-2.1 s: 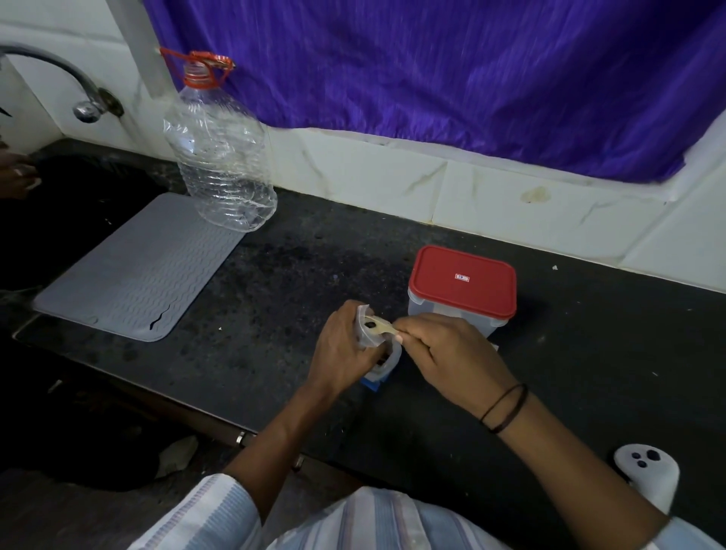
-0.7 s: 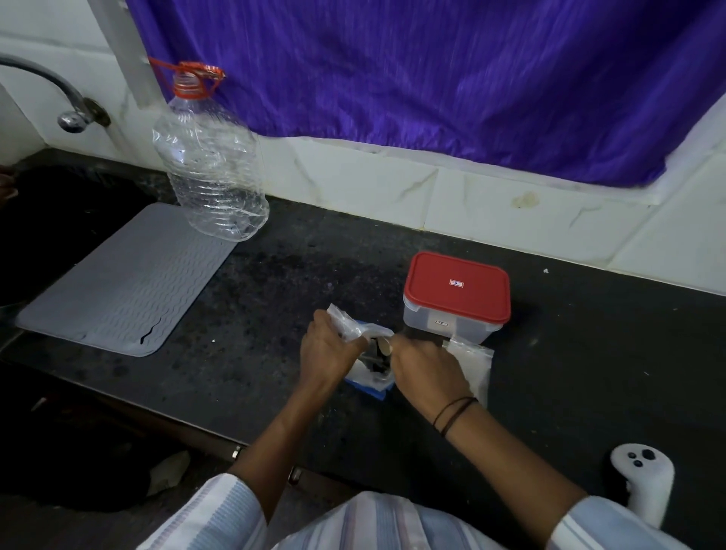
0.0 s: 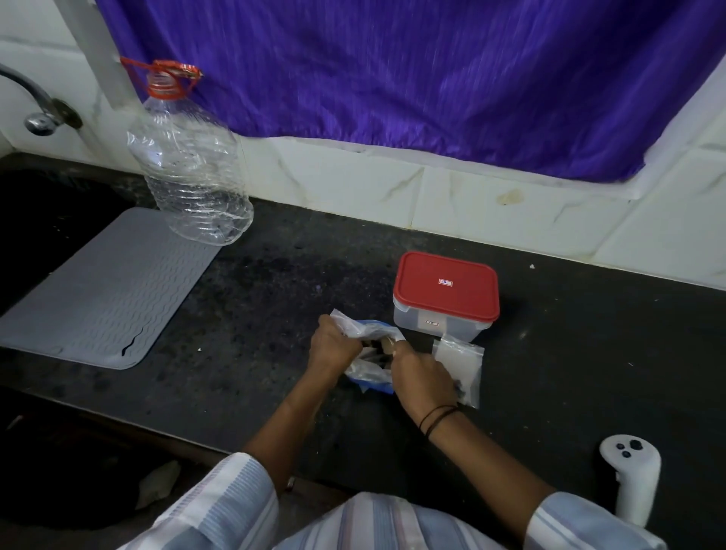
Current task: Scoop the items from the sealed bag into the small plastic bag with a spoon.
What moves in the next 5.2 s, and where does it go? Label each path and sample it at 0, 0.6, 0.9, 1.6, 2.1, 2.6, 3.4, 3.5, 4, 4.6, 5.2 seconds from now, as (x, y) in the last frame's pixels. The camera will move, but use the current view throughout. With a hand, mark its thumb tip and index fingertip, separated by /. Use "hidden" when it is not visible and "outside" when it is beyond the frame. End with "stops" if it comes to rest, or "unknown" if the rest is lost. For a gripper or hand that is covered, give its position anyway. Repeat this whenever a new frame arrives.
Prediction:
wooden spoon: (391, 350) (390, 361) (389, 361) (392, 368) (392, 365) (407, 357) (417, 328) (413, 329) (405, 333) (376, 318) (386, 343)
small clear plastic bag: (346, 325) (351, 320) (351, 323) (348, 330) (352, 323) (349, 318) (356, 318) (359, 319) (366, 324) (360, 320) (339, 318)
left hand: (356, 344)/(338, 327) (358, 331)/(343, 322) (357, 336)/(348, 327) (361, 347)/(346, 334) (363, 335)/(346, 317) (375, 329)/(350, 317) (366, 328)/(357, 317) (375, 330)/(363, 315) (387, 337)/(373, 316) (382, 333)/(366, 310) (364, 325)/(345, 314)
right hand: (398, 359)/(396, 349) (398, 360)/(392, 358) (392, 364)/(389, 362) (398, 369)/(387, 366) (402, 366)/(389, 362) (417, 360)/(403, 357) (435, 327)/(416, 325) (431, 326)/(412, 325) (420, 333)/(402, 328) (404, 337)/(384, 325) (399, 342)/(396, 346)

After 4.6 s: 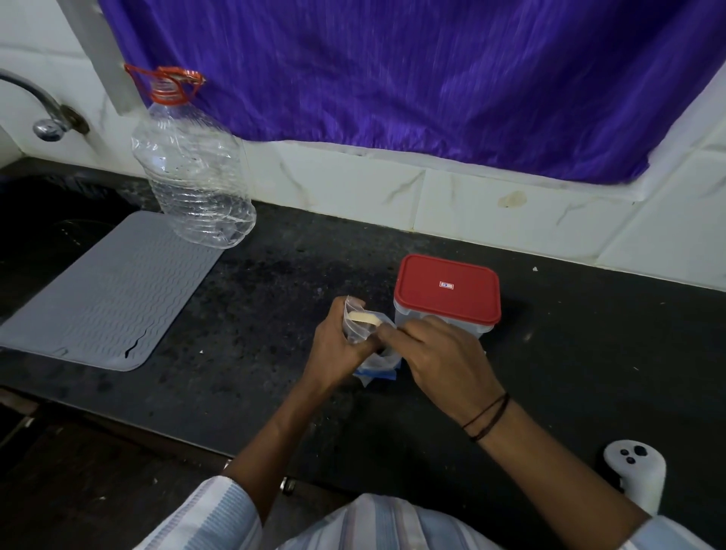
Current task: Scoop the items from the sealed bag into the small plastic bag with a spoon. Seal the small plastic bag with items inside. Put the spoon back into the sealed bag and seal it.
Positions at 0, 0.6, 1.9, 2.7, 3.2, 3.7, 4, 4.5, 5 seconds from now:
wooden spoon: (374, 321) (386, 346) (388, 349) (388, 349) (413, 358) (402, 365) (397, 363) (387, 360) (377, 356)
large clear bag with blue zipper: (380, 358) (380, 358) (380, 358) (380, 358) (380, 358) (388, 344) (396, 345) (387, 359) (368, 334)
small clear plastic bag: (360, 323) (339, 320) (456, 364) (466, 369) stops
left hand: (382, 336)/(366, 313) (364, 328)/(345, 317) (440, 352)/(439, 364) (429, 360)/(436, 366) (383, 349)/(392, 354) (345, 355)/(354, 338) (363, 343)/(370, 337) (368, 336)/(377, 345) (342, 342)/(351, 352)
right hand: (402, 341)/(383, 328) (399, 345)/(397, 349) (460, 361)/(457, 352) (487, 354)/(483, 350) (463, 342)/(467, 338) (413, 370)/(409, 351) (403, 370)/(398, 353) (395, 371)/(388, 358) (361, 373)/(374, 342)

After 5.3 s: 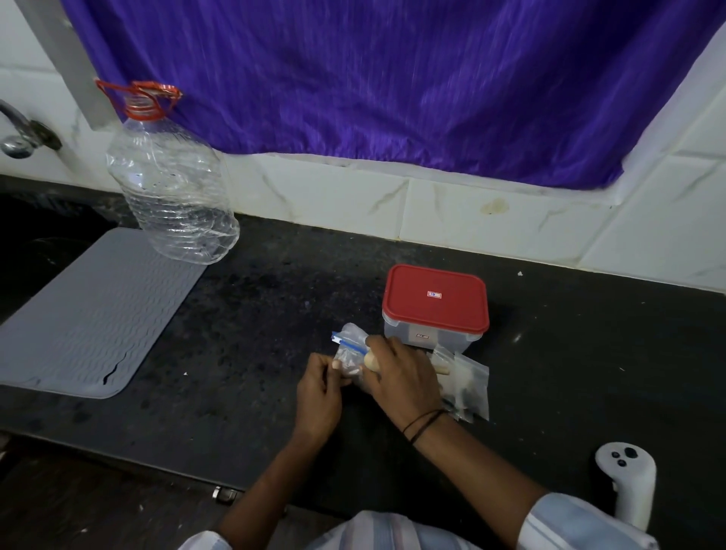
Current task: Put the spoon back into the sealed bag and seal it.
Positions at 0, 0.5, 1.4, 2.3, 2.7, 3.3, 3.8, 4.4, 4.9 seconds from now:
wooden spoon: (373, 363) (361, 358) (372, 348) (412, 313) (376, 389) (400, 444) (414, 420) (413, 347) (424, 335)
large clear bag with blue zipper: (352, 354) (350, 375) (355, 381) (365, 351) (353, 332) (350, 346) (343, 356) (350, 372) (366, 380)
left hand: (335, 360)/(340, 371) (329, 371)/(333, 372) (321, 342)/(329, 355) (331, 340)/(335, 350) (314, 336)/(317, 342) (307, 342)/(304, 350) (293, 352)/(289, 358) (301, 356)/(305, 364) (300, 364)/(309, 373)
right hand: (364, 374)/(368, 351) (360, 370)/(356, 348) (353, 359)/(357, 353) (396, 304)/(409, 292) (351, 389)/(360, 366) (353, 380)/(355, 389) (398, 357)/(407, 362) (398, 339)/(403, 342) (413, 335)/(412, 337)

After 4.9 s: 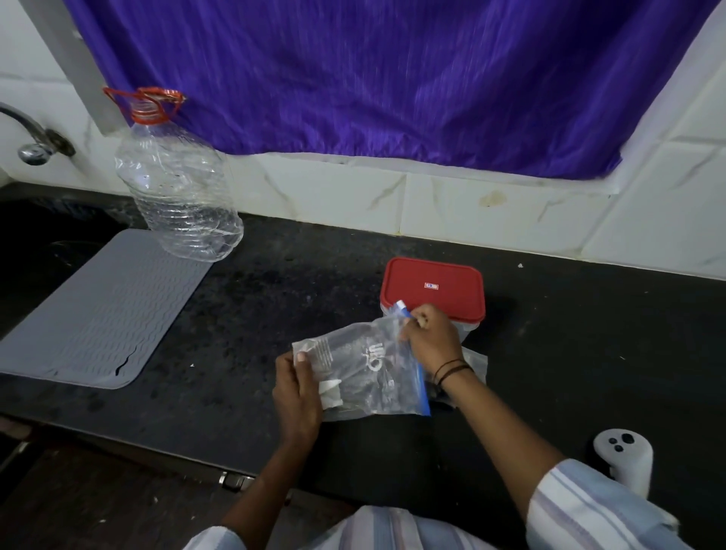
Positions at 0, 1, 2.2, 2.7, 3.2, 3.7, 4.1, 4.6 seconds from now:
wooden spoon: (420, 324) (343, 329) (428, 435) (395, 391) (431, 449) (418, 453) (389, 370) hidden
large clear bag with blue zipper: (363, 369) (376, 394) (335, 364) (337, 382) (325, 384) (324, 382) (325, 382) (341, 384)
left hand: (298, 353)/(308, 362) (322, 363)/(326, 373) (290, 368)/(287, 385) (325, 387)/(315, 350) (364, 396)/(352, 353) (357, 401)/(342, 354) (352, 363)/(345, 354) (353, 317)/(344, 336)
right hand: (409, 324)/(408, 326) (333, 333)/(339, 338) (407, 361)/(406, 372) (379, 409)/(391, 389) (366, 390)/(376, 405) (381, 383)/(384, 390) (372, 368)/(384, 378) (376, 334)/(371, 345)

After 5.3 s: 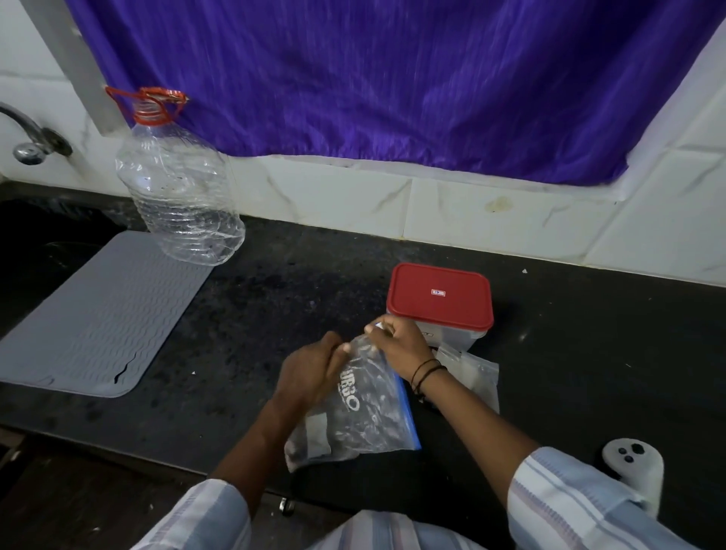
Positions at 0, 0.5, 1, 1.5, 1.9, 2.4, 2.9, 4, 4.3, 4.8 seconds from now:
wooden spoon: hidden hidden hidden hidden hidden (368, 317) (358, 326) (364, 382) (375, 427) (296, 380)
large clear bag with blue zipper: (354, 404) (359, 387) (348, 372) (357, 379) (352, 408) (348, 418) (341, 415) (291, 394) (291, 390) (284, 393)
left hand: (349, 345)/(337, 356) (300, 347)/(291, 372) (286, 356)/(291, 375) (295, 356)/(276, 351) (349, 325)/(348, 342) (345, 326)/(344, 332) (330, 333)/(334, 338) (304, 364)/(308, 361) (310, 383)/(311, 358) (307, 376)/(313, 349)
right hand: (367, 326)/(369, 338) (380, 315)/(381, 325) (388, 317)/(392, 336) (376, 324)/(388, 342) (362, 322)/(380, 344) (344, 321)/(344, 328) (337, 331)/(348, 336) (321, 370)/(332, 355) (286, 439)/(316, 377) (321, 332)/(312, 347)

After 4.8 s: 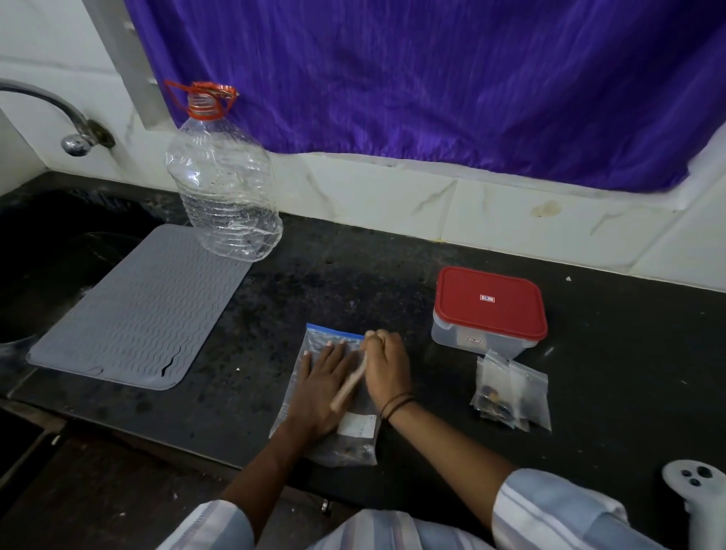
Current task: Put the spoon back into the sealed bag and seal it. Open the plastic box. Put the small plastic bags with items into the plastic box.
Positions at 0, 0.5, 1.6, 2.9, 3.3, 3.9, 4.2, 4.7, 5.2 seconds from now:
stack of small filled plastic bags: (521, 394) (521, 394) (521, 394) (521, 394) (521, 394) (521, 394) (521, 394) (534, 400) (537, 403)
red plastic box lid: (489, 302) (489, 302) (492, 300) (510, 292) (592, 257) (581, 359) (584, 361) (596, 360) (596, 360)
left hand: (353, 379)/(356, 350) (328, 355)/(339, 353) (436, 301)/(436, 295) (431, 319)/(442, 302) (437, 317)/(439, 303) (450, 302)/(453, 301) (456, 306)/(452, 298) (497, 365)/(481, 364) (489, 368)/(484, 368)
right hand: (372, 334)/(363, 350) (366, 366)/(370, 370) (469, 328)/(468, 314) (471, 288)/(473, 295) (624, 235)/(615, 240) (616, 341)/(615, 339) (612, 340)/(614, 335) (526, 379)/(522, 361) (543, 381)/(533, 382)

